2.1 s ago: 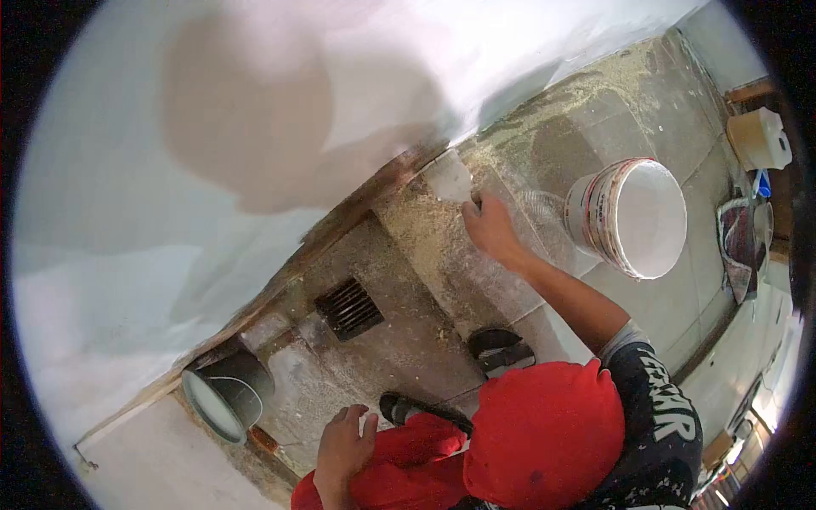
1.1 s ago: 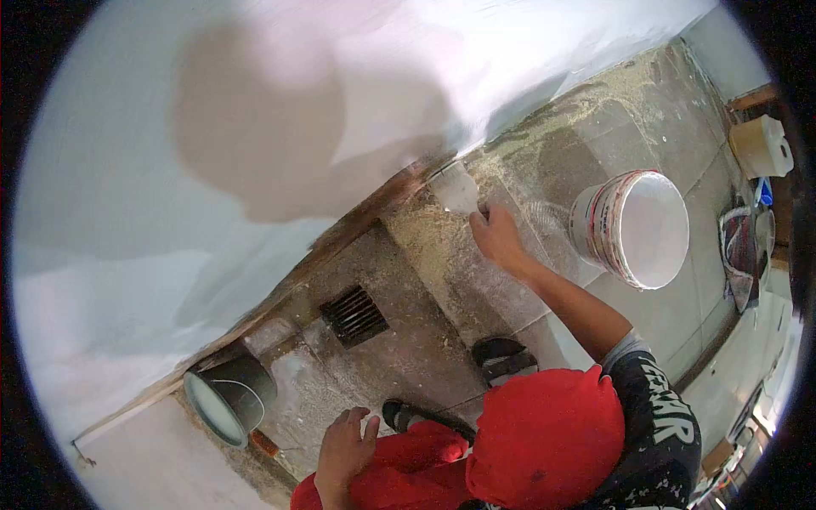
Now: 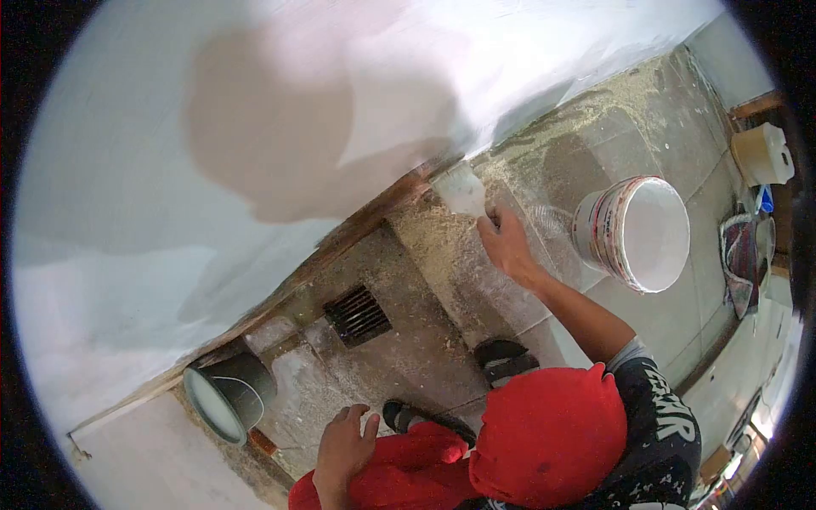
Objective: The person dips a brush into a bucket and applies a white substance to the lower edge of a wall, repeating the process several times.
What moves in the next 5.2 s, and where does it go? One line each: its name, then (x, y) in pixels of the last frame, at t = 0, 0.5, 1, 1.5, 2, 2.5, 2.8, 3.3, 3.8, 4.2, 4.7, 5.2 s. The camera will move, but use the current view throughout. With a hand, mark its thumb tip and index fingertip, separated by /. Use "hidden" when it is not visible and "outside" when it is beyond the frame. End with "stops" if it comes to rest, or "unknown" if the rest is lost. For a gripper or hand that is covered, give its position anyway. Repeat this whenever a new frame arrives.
wide white paint brush: (464, 194) (470, 188) (475, 185) (463, 197) (471, 187) (467, 188) (467, 175) (470, 182) (472, 178) (470, 176) (701, 234) (629, 230)
left hand: (374, 414)/(364, 409) (375, 414)/(366, 407) (377, 411)/(366, 406) (379, 413)/(367, 405) (377, 417)/(366, 410) (378, 417)/(367, 409) (379, 420)/(367, 413) (379, 422)/(368, 414) (380, 424)/(367, 414) (379, 422)/(367, 412) (417, 380)/(402, 372) (422, 388)/(407, 384)
right hand: (481, 216)/(486, 215) (486, 212)/(490, 210) (490, 212)/(490, 209) (478, 220)/(480, 218) (484, 211)/(486, 212) (480, 208)/(486, 217) (484, 201)/(485, 202) (485, 201)/(487, 203) (486, 205)/(485, 207) (485, 200)/(488, 209) (724, 270)/(730, 257) (644, 240)/(640, 235)

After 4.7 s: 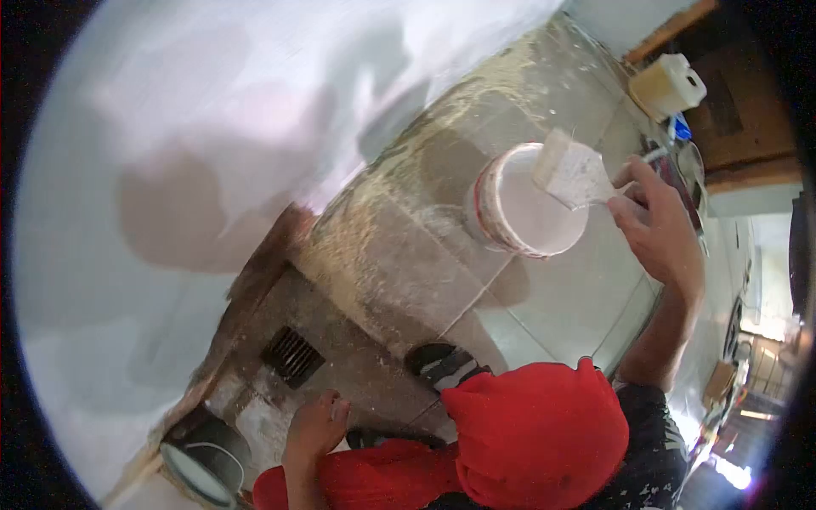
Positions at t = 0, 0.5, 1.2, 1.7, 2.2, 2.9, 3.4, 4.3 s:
wide white paint brush: (578, 177) (516, 203) (565, 190) (533, 173) (365, 224) (360, 214) (338, 233) (338, 233)
left hand: (347, 401)/(335, 397) (357, 408)/(345, 408) (356, 398)/(345, 397) (351, 402)/(338, 400) (317, 430)/(313, 430) outside (352, 485)/(350, 471) (324, 424)/(312, 411)
right hand: (618, 203)/(622, 188) (535, 207)/(531, 203) (598, 198)/(605, 210) (574, 186)/(559, 200) (380, 239)/(389, 247) (375, 230)/(385, 237) (353, 247)/(362, 251) (354, 250)/(362, 253)

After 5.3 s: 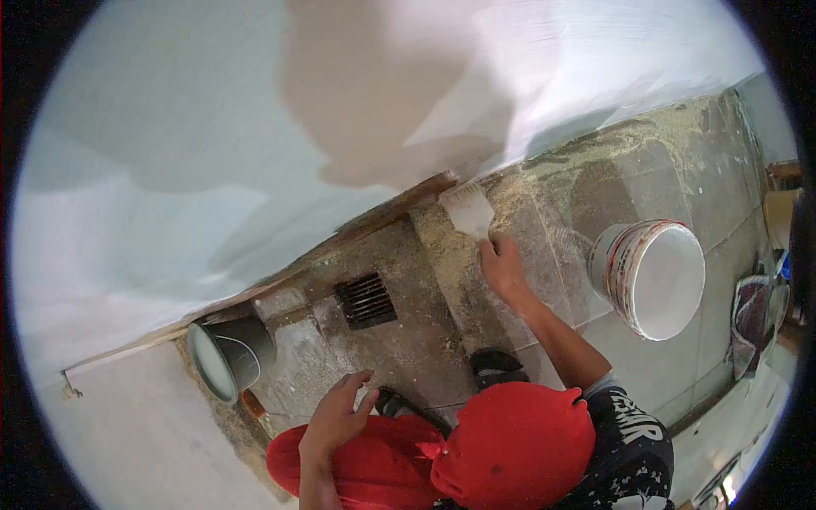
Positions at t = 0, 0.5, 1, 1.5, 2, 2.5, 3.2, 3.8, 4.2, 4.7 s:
wide white paint brush: (472, 213) (474, 203) (464, 198) (469, 209) (471, 194) (486, 189) (510, 186) (498, 180) (496, 201) (510, 183)
right hand: (481, 238)/(486, 241) (487, 235)/(486, 240) (477, 227)/(475, 231) (481, 229)/(484, 236) (487, 227)/(481, 238) (498, 211)/(497, 218) (522, 208)/(526, 214) (512, 204)/(512, 219) (507, 220)/(510, 231) (529, 217)/(522, 235)

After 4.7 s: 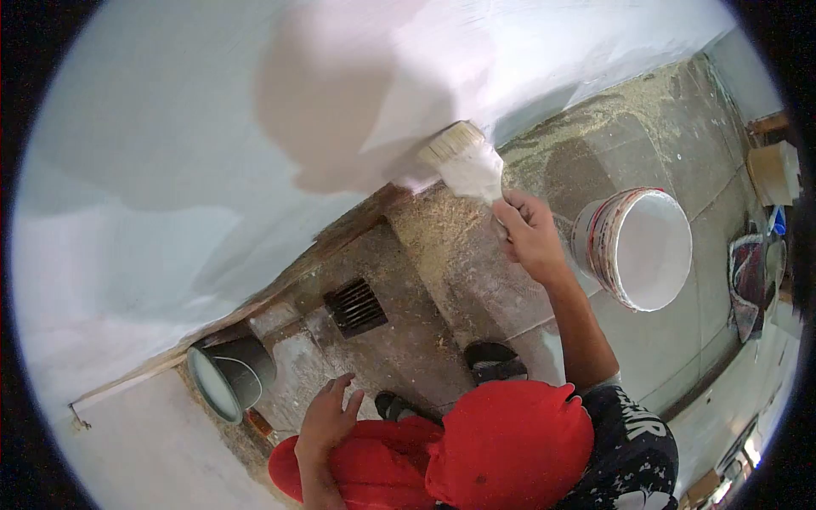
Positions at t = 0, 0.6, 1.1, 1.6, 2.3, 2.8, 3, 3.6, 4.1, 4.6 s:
wide white paint brush: (473, 171) (450, 180) (602, 181) (664, 275) (628, 231) (638, 248) (660, 256) (700, 261) (722, 259) (597, 184)
left hand: (361, 391)/(351, 374) (374, 405)/(365, 382) (384, 401)/(379, 383) (378, 412)/(371, 392) (385, 398)/(378, 380) (386, 394)/(380, 378) (387, 396)/(380, 380) (386, 397)/(380, 380) (388, 410)/(375, 393) (399, 398)/(389, 378)
right hand: (496, 202)/(492, 220) (465, 201)/(466, 221) (636, 236)/(619, 228) (684, 286)/(693, 285) (643, 255)/(638, 241) (660, 263)/(669, 251) (684, 280)/(692, 274) (715, 291)/(697, 297) (725, 276)/(705, 284) (610, 229)/(589, 224)

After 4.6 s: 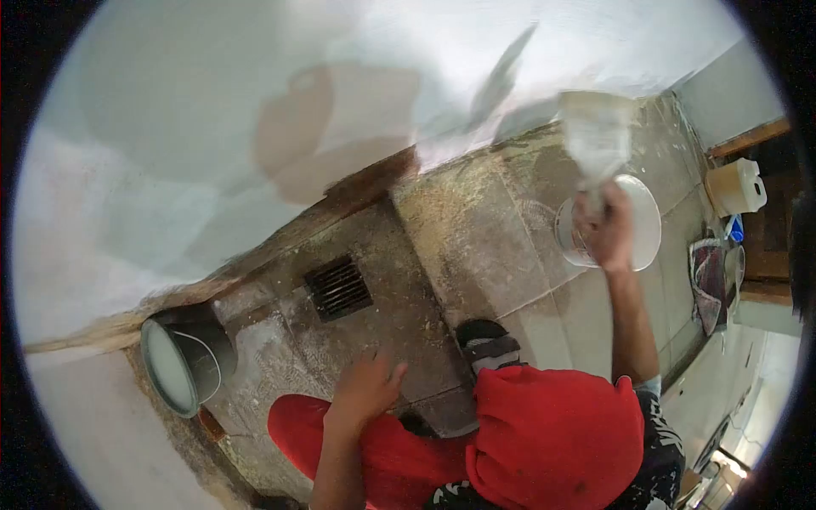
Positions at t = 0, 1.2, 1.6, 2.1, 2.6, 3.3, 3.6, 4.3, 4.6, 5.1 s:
wide white paint brush: (597, 144) (425, 188) (438, 196) (444, 186) (446, 189) (434, 183) (433, 194) stops
left hand: (402, 367)/(387, 349) (395, 378)/(378, 360) stops
right hand: (608, 175)/(590, 176) (434, 208)/(438, 207) (442, 215)/(445, 213) (448, 201)/(449, 202) (455, 205)/(454, 207) (443, 203)/(446, 204) (440, 212)/(443, 212) (432, 209)/(436, 208) stops

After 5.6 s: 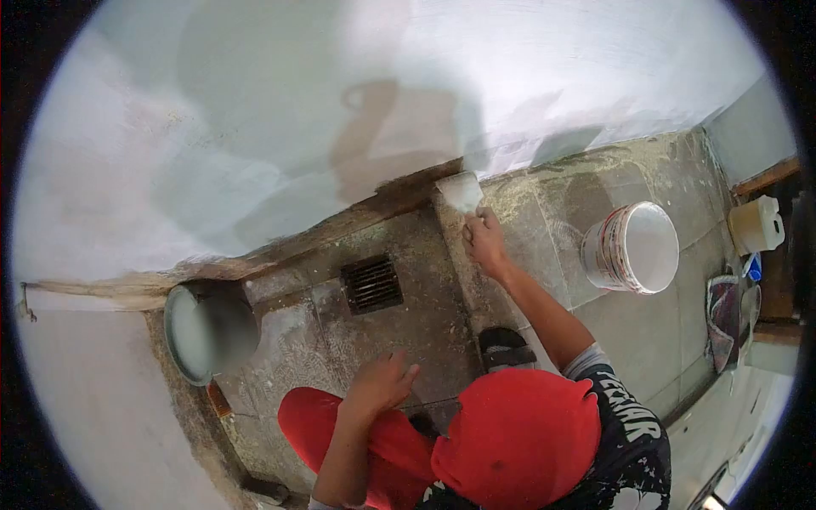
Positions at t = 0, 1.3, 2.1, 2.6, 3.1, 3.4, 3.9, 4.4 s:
wide white paint brush: (464, 194) (458, 210) (474, 165) (467, 202) (495, 154) (495, 189) (503, 155) (494, 184)
right hand: (466, 215)/(466, 215) (460, 222)/(465, 222) (482, 189)/(484, 189) (468, 217)/(473, 218) (506, 182)/(507, 183) (499, 203)/(501, 208) (517, 180)/(512, 178) (503, 198)/(502, 200)

